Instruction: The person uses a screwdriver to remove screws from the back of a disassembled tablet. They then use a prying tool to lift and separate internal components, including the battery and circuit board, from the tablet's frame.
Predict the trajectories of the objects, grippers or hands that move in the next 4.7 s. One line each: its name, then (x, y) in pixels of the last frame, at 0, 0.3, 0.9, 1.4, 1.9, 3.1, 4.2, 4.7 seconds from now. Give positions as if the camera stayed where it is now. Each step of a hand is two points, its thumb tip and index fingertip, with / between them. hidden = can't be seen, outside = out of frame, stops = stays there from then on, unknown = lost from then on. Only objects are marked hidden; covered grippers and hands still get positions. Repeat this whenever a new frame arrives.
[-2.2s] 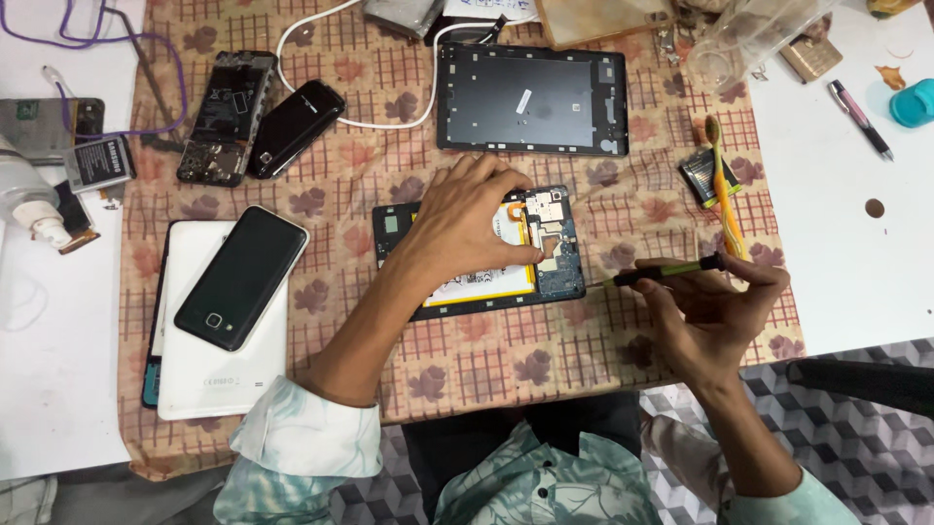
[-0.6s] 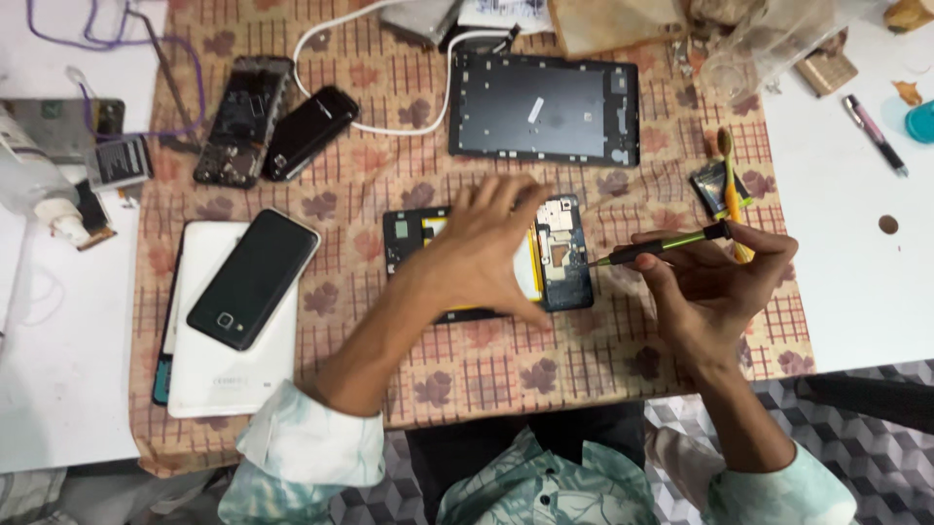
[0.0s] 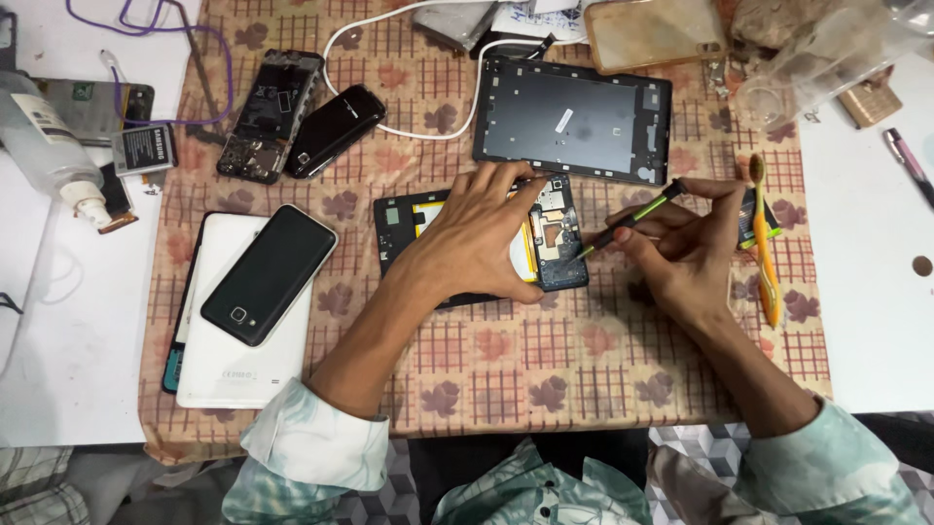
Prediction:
black and green screwdriver: (632, 219) (634, 225) (635, 232) stops
left hand: (527, 304)/(533, 180) (548, 278)/(536, 175) (540, 279)/(532, 181) (539, 279)/(536, 182) (537, 281)/(534, 182) (535, 281)/(531, 185) (551, 293)/(570, 255) (552, 289)/(561, 271)
right hand: (623, 230)/(682, 189) (631, 236)/(688, 203) (633, 243)/(694, 209) (642, 243)/(705, 211) stops

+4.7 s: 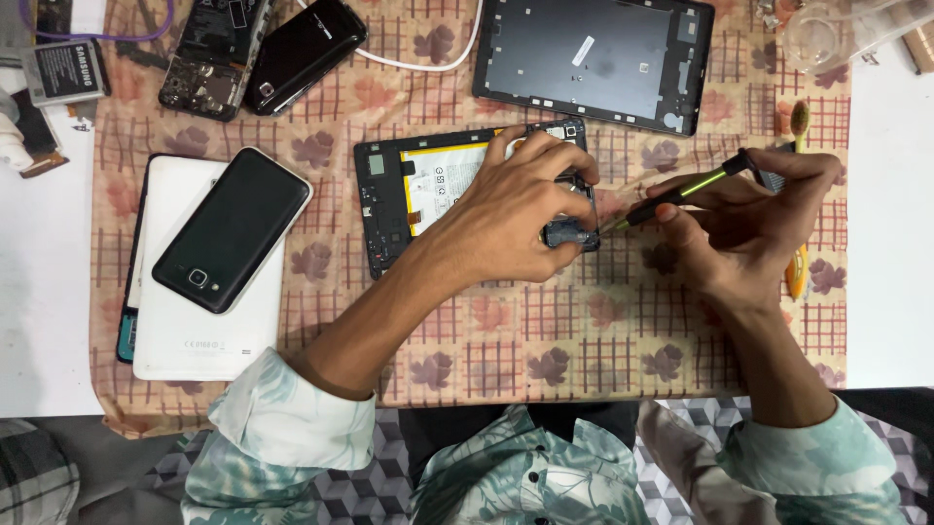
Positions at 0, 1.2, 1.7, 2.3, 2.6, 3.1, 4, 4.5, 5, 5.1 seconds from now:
black and green screwdriver: (676, 194) (702, 191) (722, 202) (719, 210) (721, 219) (721, 218) (691, 240) (720, 220) (688, 211) (682, 213)
left hand: (567, 256)/(577, 235) (596, 250)/(585, 227) (599, 238)/(595, 208) (595, 234)/(592, 207) (593, 229)/(591, 202) (594, 233)/(592, 203) (594, 232)/(591, 200) (592, 221)/(592, 187) (583, 165)/(581, 153) (585, 164)/(584, 151)
right hand: (679, 204)/(754, 174) (695, 203)/(790, 173) (710, 204)/(792, 179) (709, 215)/(786, 196) (705, 223)/(788, 211) (706, 224)/(784, 212) (668, 255)/(751, 255) (694, 221)/(778, 221) (665, 216)/(731, 198) (654, 222)/(716, 202)

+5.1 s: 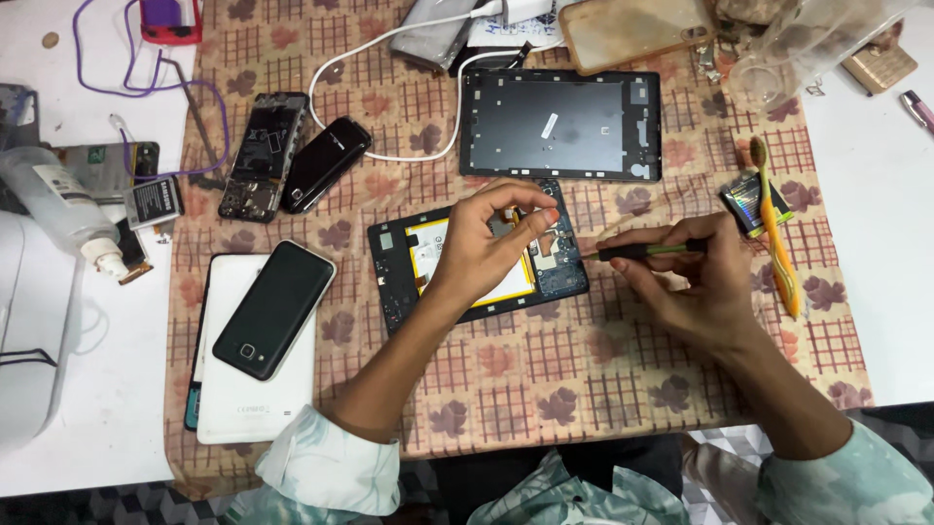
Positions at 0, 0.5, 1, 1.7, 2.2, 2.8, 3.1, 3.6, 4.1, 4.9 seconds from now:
black and green screwdriver: (647, 251) (651, 248) (657, 259) (658, 266) (656, 265) (655, 263) (653, 262) (653, 262) (635, 281) (615, 266)
left hand: (552, 219)/(551, 208) (550, 220)/(554, 208) (547, 224)/(551, 209) (549, 225)/(553, 209) (549, 234)/(553, 213) (551, 236)/(555, 213) (551, 236)/(555, 215) (549, 236)/(556, 215) (566, 296)/(578, 234) (538, 271)/(575, 221)
right hand: (625, 261)/(672, 238) (631, 259)/(679, 234) (635, 273)/(680, 242) (638, 276)/(684, 247) (637, 276)/(678, 246) (639, 277)/(679, 243) (638, 276)/(676, 240) (639, 274)/(675, 242) (606, 297)/(662, 272) (594, 289)/(631, 250)

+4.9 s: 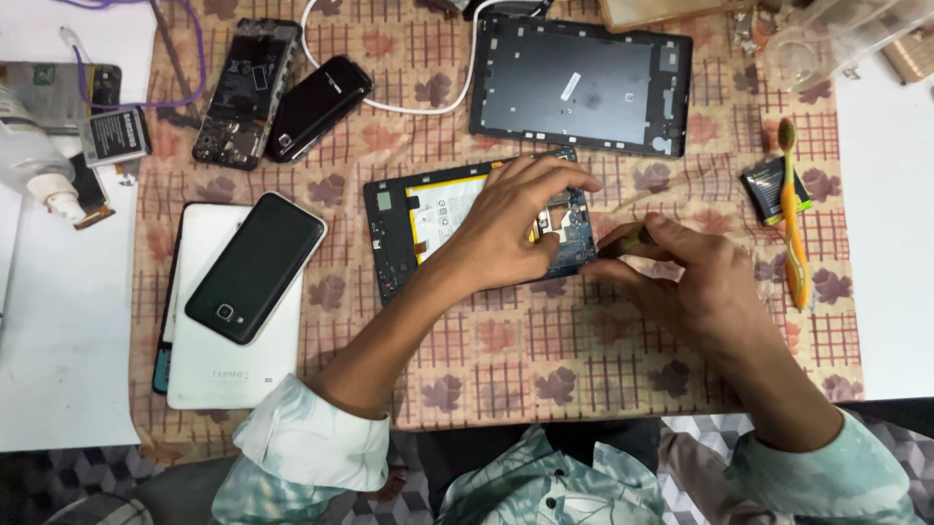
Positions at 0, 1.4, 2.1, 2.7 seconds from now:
black and green screwdriver: (630, 244) (599, 234) (611, 229) (628, 215)
left hand: (544, 244)/(589, 192) (562, 121)/(553, 118) (533, 132)/(539, 128) (544, 106)/(547, 105)
right hand: (604, 266)/(652, 227) (589, 258)/(636, 219) (599, 254)/(648, 224) (609, 251)/(626, 221)

